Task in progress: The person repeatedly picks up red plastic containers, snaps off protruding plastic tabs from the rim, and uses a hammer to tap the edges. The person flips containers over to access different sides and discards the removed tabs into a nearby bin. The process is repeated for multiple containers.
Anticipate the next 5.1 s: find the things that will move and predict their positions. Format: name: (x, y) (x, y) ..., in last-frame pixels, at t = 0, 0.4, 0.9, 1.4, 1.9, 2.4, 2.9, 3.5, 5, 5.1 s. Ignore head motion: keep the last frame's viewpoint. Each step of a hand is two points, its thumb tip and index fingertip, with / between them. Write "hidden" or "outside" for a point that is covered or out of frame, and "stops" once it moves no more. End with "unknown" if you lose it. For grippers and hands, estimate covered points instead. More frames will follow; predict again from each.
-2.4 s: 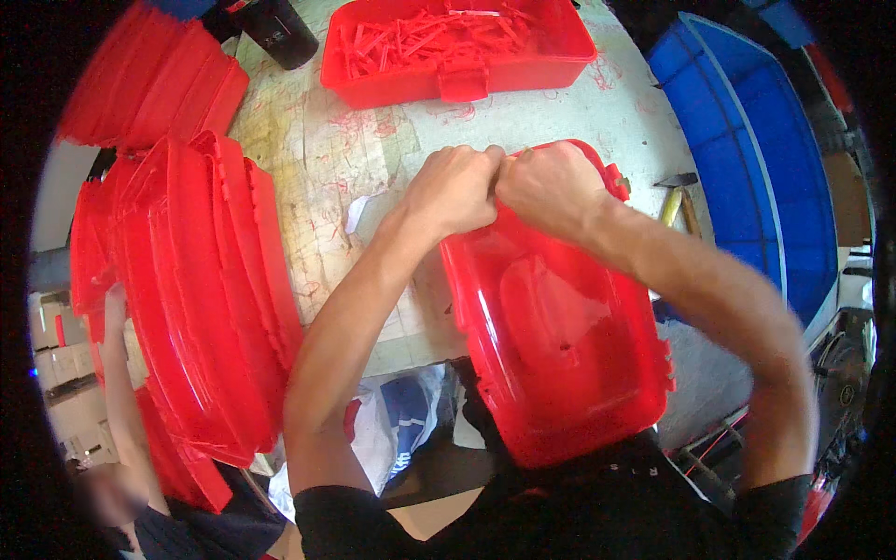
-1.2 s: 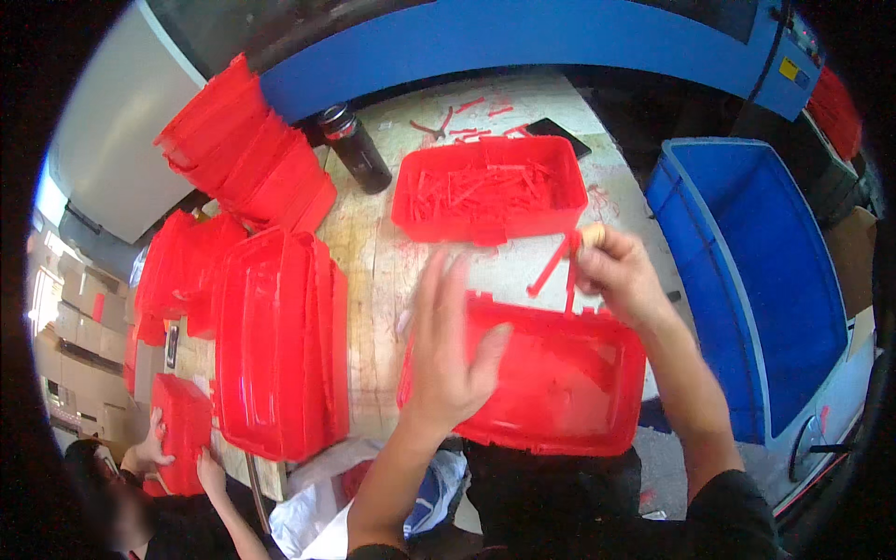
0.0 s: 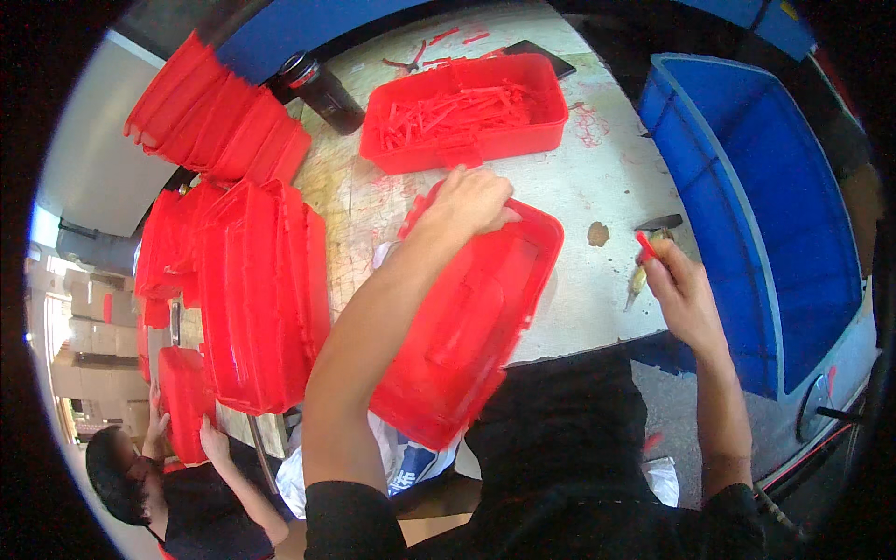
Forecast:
red plastic toolbox lid: (459, 319) (513, 347) (508, 344) (507, 344) (510, 343) (508, 342) (505, 338) (507, 339) (501, 270) (501, 270)
yellow-handled trimming knife: (637, 283) (637, 283) (637, 283) (637, 283) (637, 283) (637, 283) (637, 283) (637, 283) (643, 271) (659, 265)
left hand: (514, 222)/(496, 206) (478, 249)/(475, 234) (495, 254)/(478, 241) (484, 251)/(470, 248) (478, 249)/(468, 247) (480, 246)/(467, 242) (472, 241)/(467, 238) (474, 245)/(471, 239) (338, 284)/(327, 274) (385, 247)/(370, 225)
right hand: (647, 262)/(642, 261) (515, 248)/(517, 241) (505, 243)/(514, 236) (509, 244)/(522, 241) (508, 244)/(518, 243) (512, 238)/(518, 240) (508, 233)/(514, 234) (508, 230)/(519, 232) (657, 274)/(646, 261) (662, 279)/(649, 268)

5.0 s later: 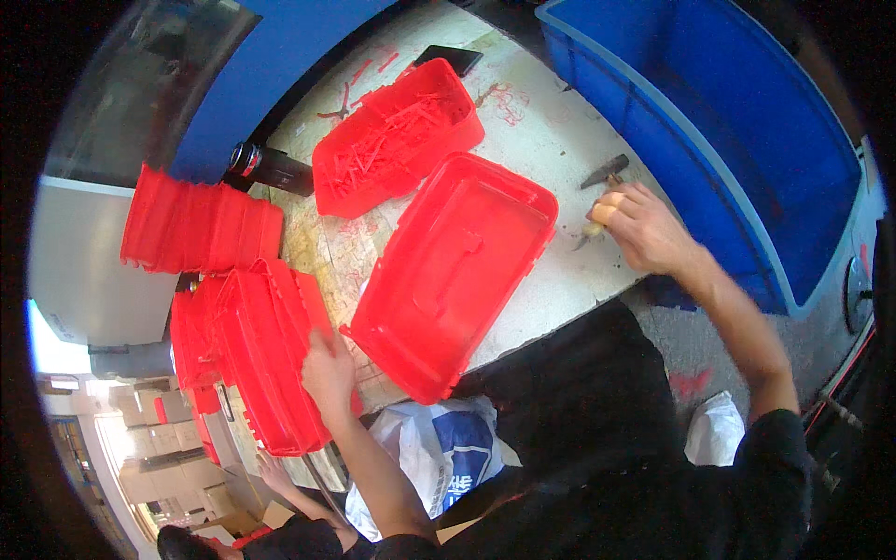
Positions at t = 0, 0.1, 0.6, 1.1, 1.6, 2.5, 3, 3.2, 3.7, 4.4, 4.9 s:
red plastic toolbox lid: (451, 277) (451, 277) (485, 313) (491, 301) (493, 302) (491, 317) (468, 333) (466, 337) (469, 336) (482, 336) (481, 332)
yellow-handled trimming knife: (594, 228) (605, 216) (578, 246) (557, 235) (562, 242) (631, 308) (551, 235) (549, 234) (556, 243) (613, 315) (584, 267)
left hand: (334, 329)/(325, 324) (353, 290)/(337, 275) (496, 246)/(473, 244) (498, 247)/(478, 249) (498, 244)/(478, 245) (500, 244)/(479, 237) (502, 243)/(488, 236) (502, 241)/(489, 234) (503, 242)/(488, 231) (506, 245)/(491, 230) (506, 248)/(486, 241)
right hand: (613, 225)/(598, 216) (618, 229)/(601, 222) (592, 251)/(589, 263) (571, 241)/(577, 260) (574, 248)/(582, 268) (648, 325)/(645, 325) (583, 227)/(592, 228) (583, 225)/(593, 227) (591, 236)/(603, 238) (649, 308)/(655, 311) (594, 272)/(617, 279)

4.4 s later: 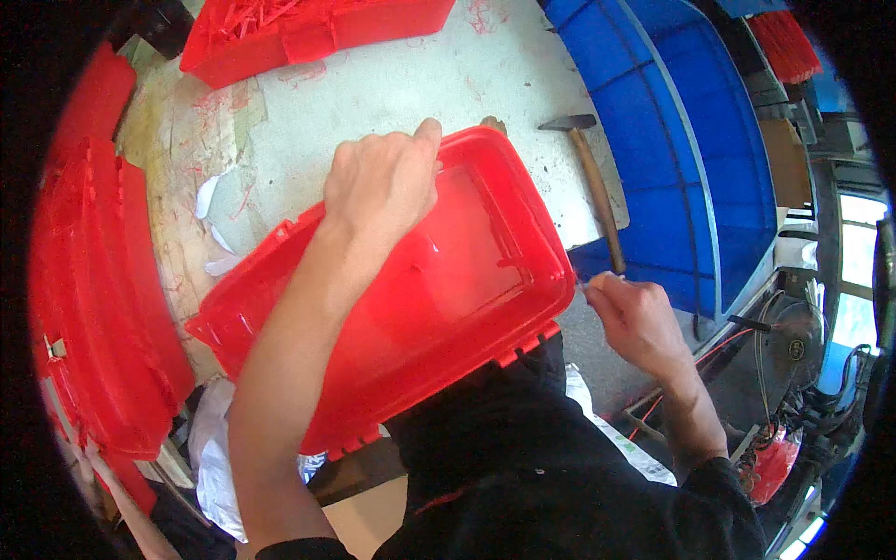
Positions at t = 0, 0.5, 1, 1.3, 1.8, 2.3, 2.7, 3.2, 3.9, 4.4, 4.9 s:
red plastic toolbox lid: (399, 287) (397, 283) (296, 238) (294, 245) (344, 221) (354, 216) (351, 220) (348, 218) (318, 234) (327, 237) (340, 224)
yellow-handled trimming knife: (587, 284) (550, 221) (576, 246) (535, 274) (491, 202) (491, 189) (495, 232) (530, 302) (536, 169) (544, 238) (554, 243)
left hand: (429, 163)/(413, 139) (428, 166)/(403, 150) (239, 151)/(231, 150) (220, 237)/(187, 218) (403, 133)/(360, 121) (409, 128)/(358, 120) (410, 123)/(356, 114) (410, 126)/(362, 110) (430, 111)/(387, 101) (427, 107)/(389, 89) (405, 123)/(370, 102)
right hand: (599, 282)/(602, 286) (540, 227)/(558, 240) (572, 263)/(570, 249) (542, 275)/(531, 285) (505, 194)/(491, 218) (498, 185)/(485, 211) (499, 231)/(495, 257) (539, 302)/(536, 298) (535, 170)/(545, 183) (550, 246)/(553, 256) (540, 257)/(542, 250)

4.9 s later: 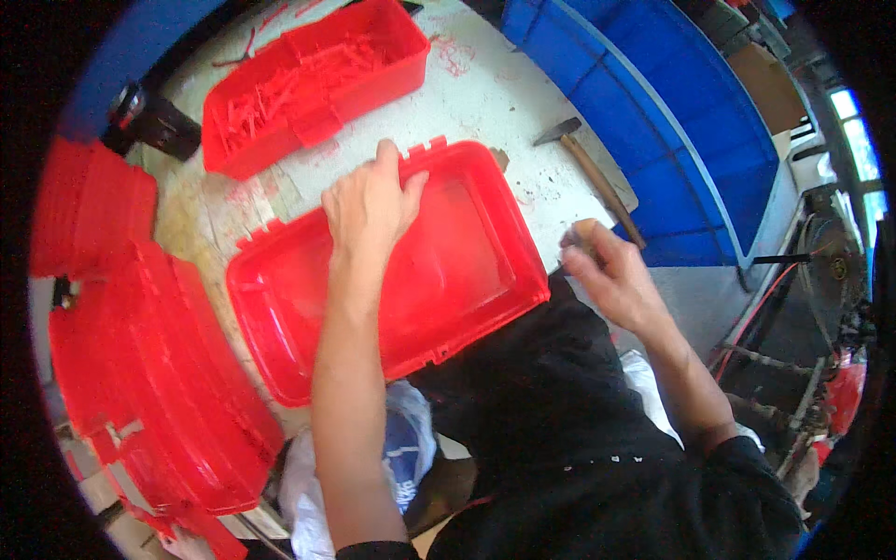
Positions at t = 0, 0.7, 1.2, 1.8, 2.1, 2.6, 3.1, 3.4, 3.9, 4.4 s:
red plastic toolbox lid: (392, 273) (400, 234) (421, 197) (434, 302) (435, 295) (430, 275) (394, 218) (404, 242) (359, 298) (359, 298)
yellow-handled trimming knife: (574, 241) (569, 172) stops
left hand: (422, 175)/(387, 165) (419, 299)/(457, 239) (295, 228)/(265, 83) (337, 277)/(320, 238) (314, 261)/(301, 241) (308, 214)/(280, 193) (304, 326)/(301, 317) (284, 270)/(275, 255) (355, 425)/(354, 404) (323, 436)/(325, 437)
right hand: (564, 257)/(566, 250) (569, 217)/(562, 181) (599, 172)/(607, 103) (388, 150)/(374, 131) (365, 235)/(349, 222) (537, 378)/(523, 364) (556, 228)/(548, 205) (556, 192)/(546, 177) (579, 167)/(562, 153) (609, 285)/(603, 289)

